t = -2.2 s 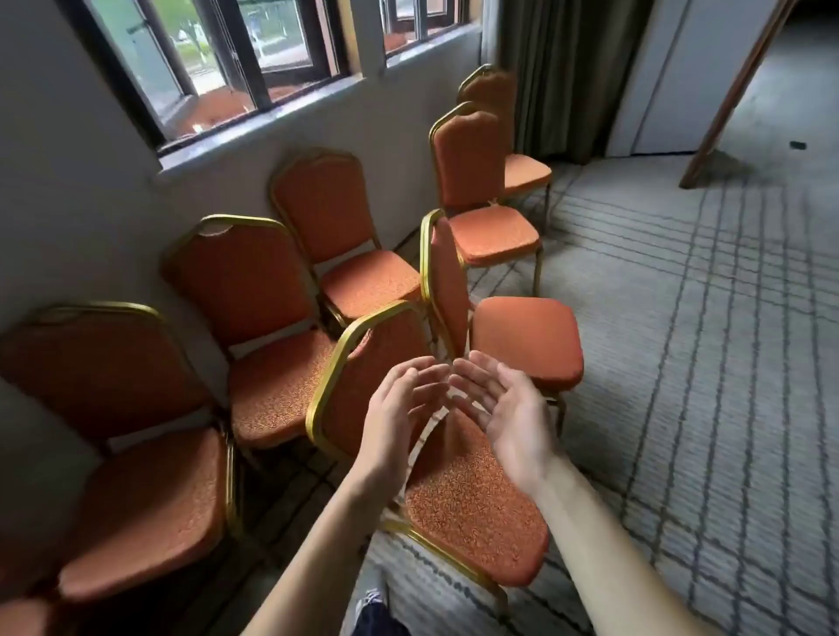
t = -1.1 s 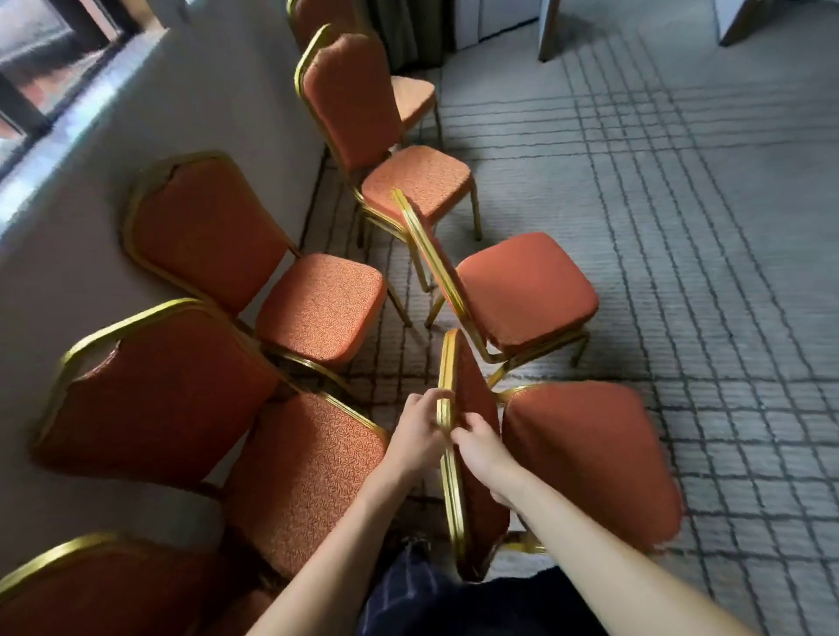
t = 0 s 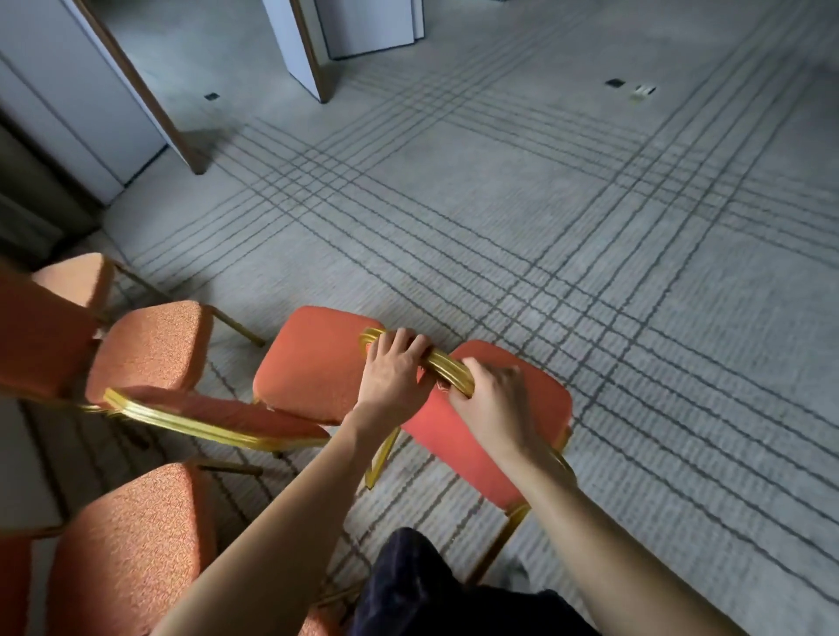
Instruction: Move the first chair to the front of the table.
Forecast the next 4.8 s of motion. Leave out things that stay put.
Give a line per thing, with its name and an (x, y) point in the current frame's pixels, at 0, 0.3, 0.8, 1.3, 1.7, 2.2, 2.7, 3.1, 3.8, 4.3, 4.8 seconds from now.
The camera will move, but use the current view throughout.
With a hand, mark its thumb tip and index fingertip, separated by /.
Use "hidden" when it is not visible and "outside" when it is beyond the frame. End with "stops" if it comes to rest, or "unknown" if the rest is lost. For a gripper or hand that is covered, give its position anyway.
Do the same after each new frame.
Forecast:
orange banquet chair with gold frame: (459, 426) (477, 403) (512, 382) (566, 405) (666, 420) (810, 411) outside outside outside outside outside
left hand: (435, 371)/(426, 352) (485, 306)/(467, 303) (529, 262)/(523, 253) (621, 284)/(602, 272) (798, 300)/(758, 283) outside outside outside outside outside outside
right hand: (452, 393)/(463, 376) (509, 331)/(524, 311) (565, 275)/(583, 290) (663, 304)/(684, 334) outside outside outside outside outside outside outside

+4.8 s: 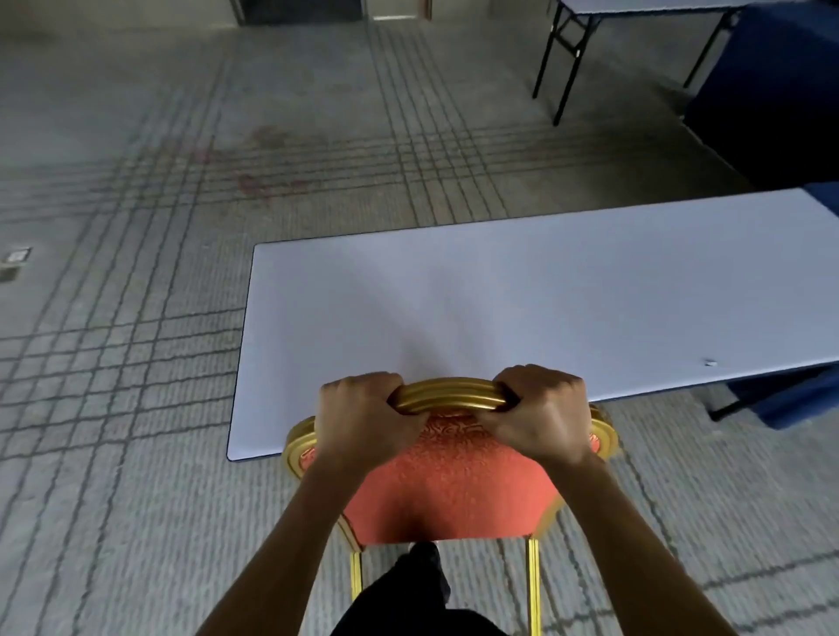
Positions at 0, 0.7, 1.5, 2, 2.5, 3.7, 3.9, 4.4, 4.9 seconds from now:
orange banquet chair with gold frame: (448, 483) (455, 439) (475, 558) (462, 612) outside (431, 454) (435, 440) (435, 449) (435, 449)
left hand: (413, 407)/(387, 416) (416, 411)/(403, 415) outside/(472, 599) outside outside (399, 444)/(415, 455) (388, 418)/(408, 434) (359, 447)/(402, 458) outside
right hand: (494, 399)/(499, 400) (473, 401)/(487, 399) outside/(465, 611) outside outside (473, 447)/(461, 449) (463, 419)/(450, 422) (446, 430)/(427, 447) (198, 577)/(188, 602)

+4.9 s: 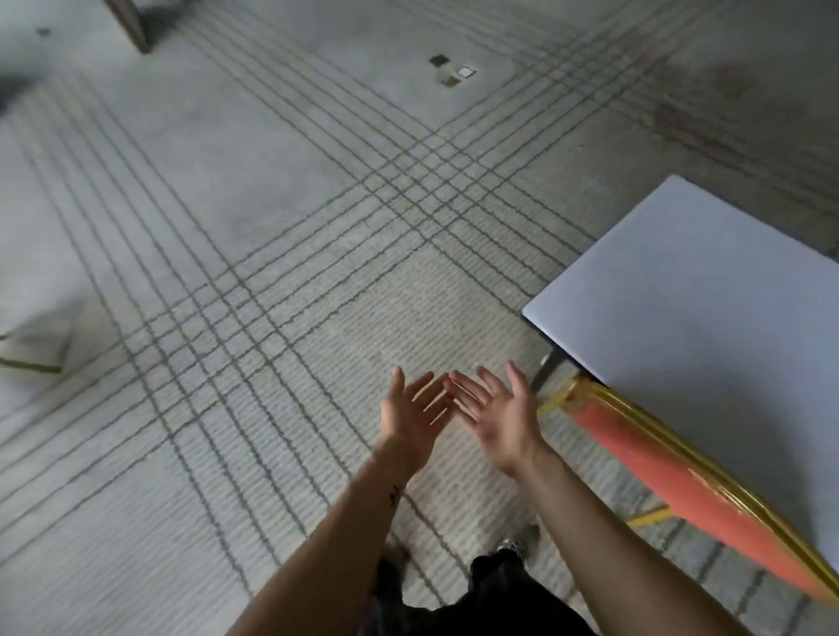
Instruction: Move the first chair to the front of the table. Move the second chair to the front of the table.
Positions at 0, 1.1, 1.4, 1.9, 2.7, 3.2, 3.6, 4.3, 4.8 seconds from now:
left hand: (403, 367)/(440, 376) outside outside outside outside outside outside outside outside
right hand: (507, 363)/(475, 368) outside outside outside outside outside outside outside outside

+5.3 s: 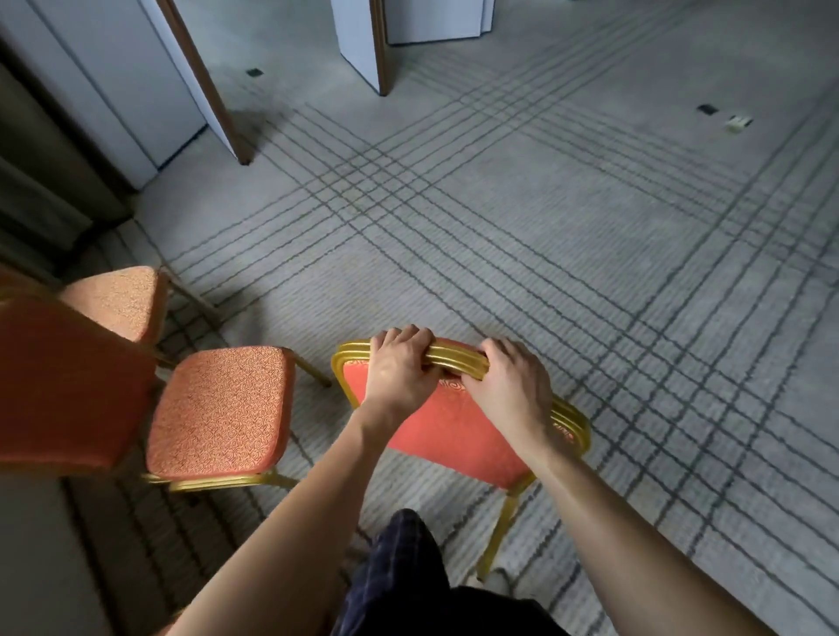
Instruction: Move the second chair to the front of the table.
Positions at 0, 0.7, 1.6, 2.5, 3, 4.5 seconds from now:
orange banquet chair with gold frame: (448, 426) (491, 407) (507, 410) (644, 455) (747, 460) outside
left hand: (441, 368)/(428, 359) (483, 281)/(472, 274) (537, 286)/(519, 275) (835, 309)/(813, 280) outside outside
right hand: (468, 373)/(482, 359) (517, 288)/(532, 289) (580, 312)/(600, 314) outside outside outside

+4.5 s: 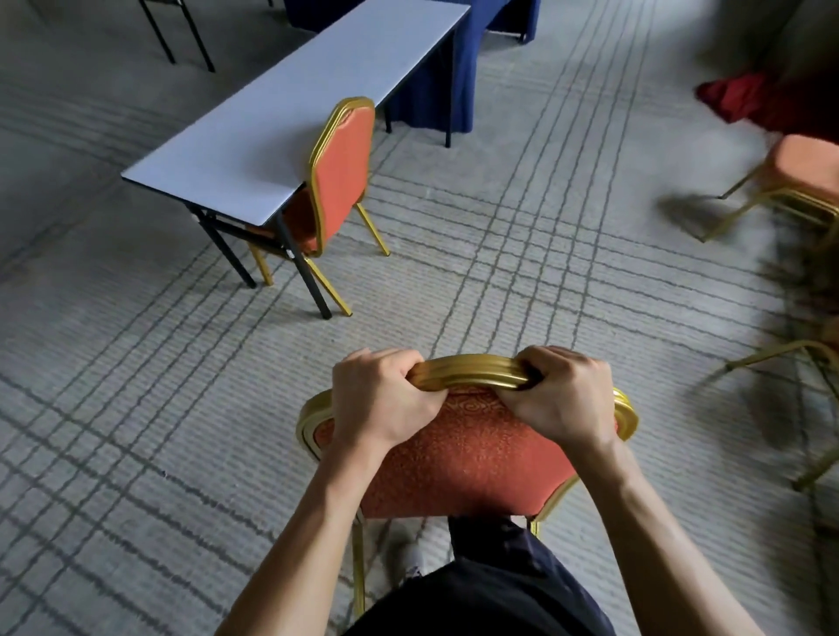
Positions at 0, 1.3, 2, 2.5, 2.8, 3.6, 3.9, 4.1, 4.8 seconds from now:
orange banquet chair with gold frame: (461, 459) (508, 79) (511, 14) outside outside (428, 43) (438, 53) (440, 54) (447, 35)
left hand: (438, 374)/(404, 386) (488, 71)/(477, 65) (487, 15)/(482, 2) (436, 8)/outside outside (451, 55)/(437, 66) (458, 69)/(443, 73) (459, 69)/(444, 73) (453, 40)/(457, 46)
right hand: (508, 376)/(526, 380) (520, 63)/(530, 67) (511, 9)/(522, 7) outside outside (452, 50)/(449, 48) (461, 61)/(457, 57) (463, 64)/(459, 59) (470, 43)/(472, 43)

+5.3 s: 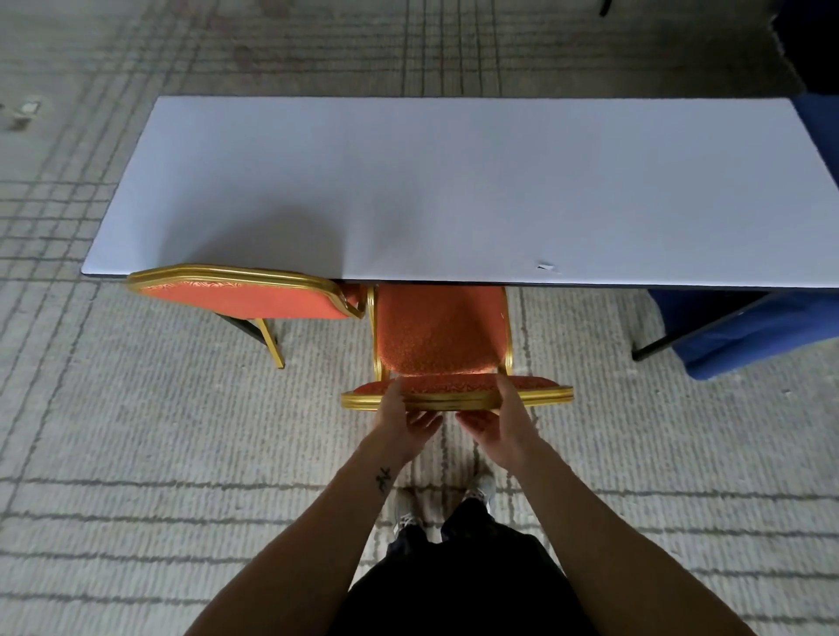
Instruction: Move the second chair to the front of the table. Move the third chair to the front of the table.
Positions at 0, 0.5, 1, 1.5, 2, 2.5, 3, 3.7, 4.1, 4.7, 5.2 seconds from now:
orange banquet chair with gold frame: (443, 361) (455, 332) (458, 303) (446, 297) (447, 302) (459, 309) (459, 309) (459, 309) hidden hidden hidden
left hand: (415, 375)/(423, 392) (431, 345)/(436, 344) (431, 294)/(434, 297) (426, 263)/(422, 266) (424, 264)/(421, 273) (408, 265)/(438, 306) (516, 366)/(532, 414) outside outside unknown
right hand: (489, 375)/(472, 386) (487, 337)/(478, 337) (481, 292)/(473, 296) (470, 269)/(464, 274) (473, 266)/(471, 275) (470, 293)/(460, 295) (564, 445)/(554, 431) outside outside unknown

